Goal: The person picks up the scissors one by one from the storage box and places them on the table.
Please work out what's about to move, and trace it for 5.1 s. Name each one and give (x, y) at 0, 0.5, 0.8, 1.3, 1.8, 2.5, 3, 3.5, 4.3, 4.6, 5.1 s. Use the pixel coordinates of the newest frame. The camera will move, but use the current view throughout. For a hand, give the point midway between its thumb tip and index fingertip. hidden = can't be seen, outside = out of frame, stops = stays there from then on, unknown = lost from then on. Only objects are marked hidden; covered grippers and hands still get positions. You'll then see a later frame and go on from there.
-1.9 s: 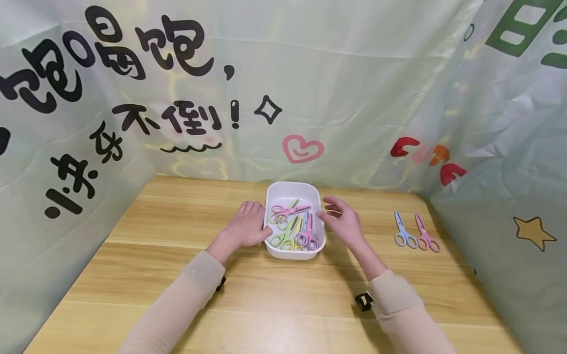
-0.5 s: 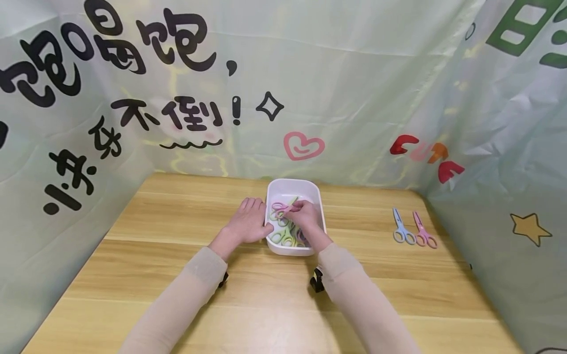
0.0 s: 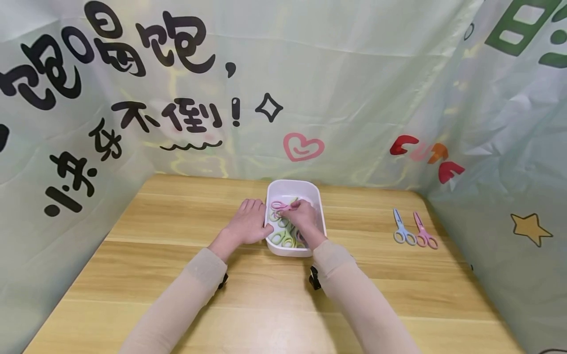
pink scissors: (289, 207) (287, 208) (286, 208) (285, 209) (287, 209) (288, 210) (289, 209) (290, 207) (293, 204) (297, 203) (311, 204)
right hand: (291, 211) (294, 212) (293, 212) (291, 211) (292, 210) (292, 207) (290, 208) (291, 207) (296, 203) (301, 203) (315, 204)

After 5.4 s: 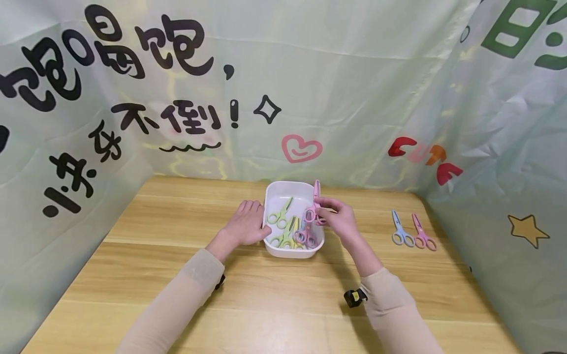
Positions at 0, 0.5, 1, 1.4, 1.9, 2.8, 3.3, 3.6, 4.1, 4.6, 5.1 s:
pink scissors: (316, 206) (325, 208) (334, 209) (342, 211) (351, 214) (366, 220) (373, 224) stops
right hand: (321, 206) (331, 208) (340, 210) (347, 211) (356, 214) (371, 218) (378, 222) (382, 224) stops

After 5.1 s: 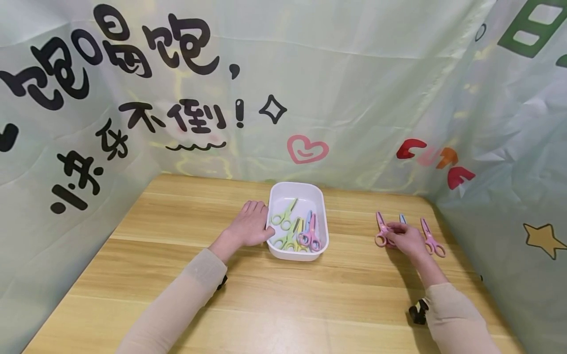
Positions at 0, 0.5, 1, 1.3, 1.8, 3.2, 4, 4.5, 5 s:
right hand: (391, 230) (394, 234) (395, 237) (394, 237) (395, 237) (396, 240) (383, 221) (364, 211) (345, 205)

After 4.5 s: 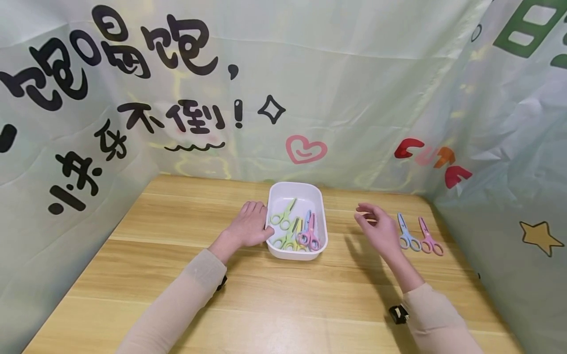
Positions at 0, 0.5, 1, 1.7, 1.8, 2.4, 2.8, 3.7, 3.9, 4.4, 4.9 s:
right hand: (362, 210) (344, 204) (321, 202) (302, 206) (300, 207) (293, 214) (293, 215) (291, 217) stops

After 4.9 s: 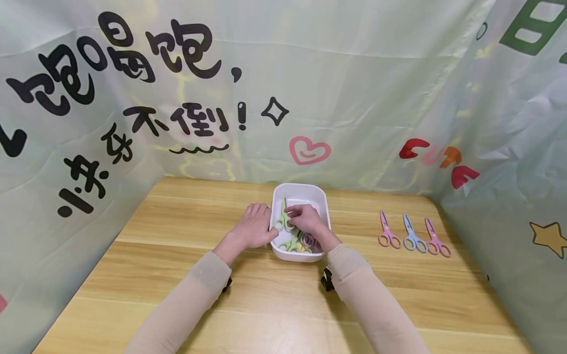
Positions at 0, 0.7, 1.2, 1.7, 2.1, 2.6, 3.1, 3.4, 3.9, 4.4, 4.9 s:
light green scissors: (284, 216) (284, 216) (286, 214) (290, 210) (294, 207) (302, 205) (313, 205) (320, 206) (330, 209) (337, 211) (346, 216)
right hand: (291, 218) (290, 218) (293, 217) (298, 213) (303, 209) (312, 207) (322, 207) (328, 208) (339, 211) (346, 214) (356, 217)

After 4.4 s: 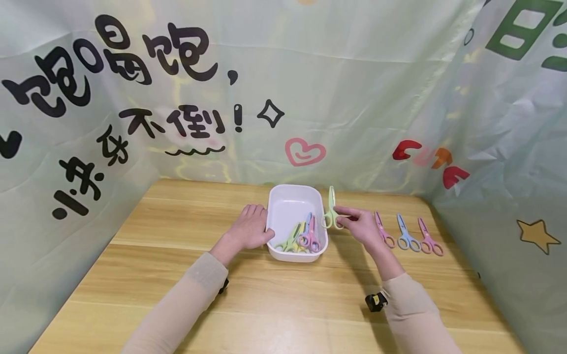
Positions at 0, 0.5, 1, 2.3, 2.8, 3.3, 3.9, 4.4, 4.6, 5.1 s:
light green scissors: (332, 211) (341, 216) (348, 223) (359, 228) stops
right hand: (341, 214) (351, 217) (358, 224) (368, 230) (369, 230) (366, 231) (369, 233) stops

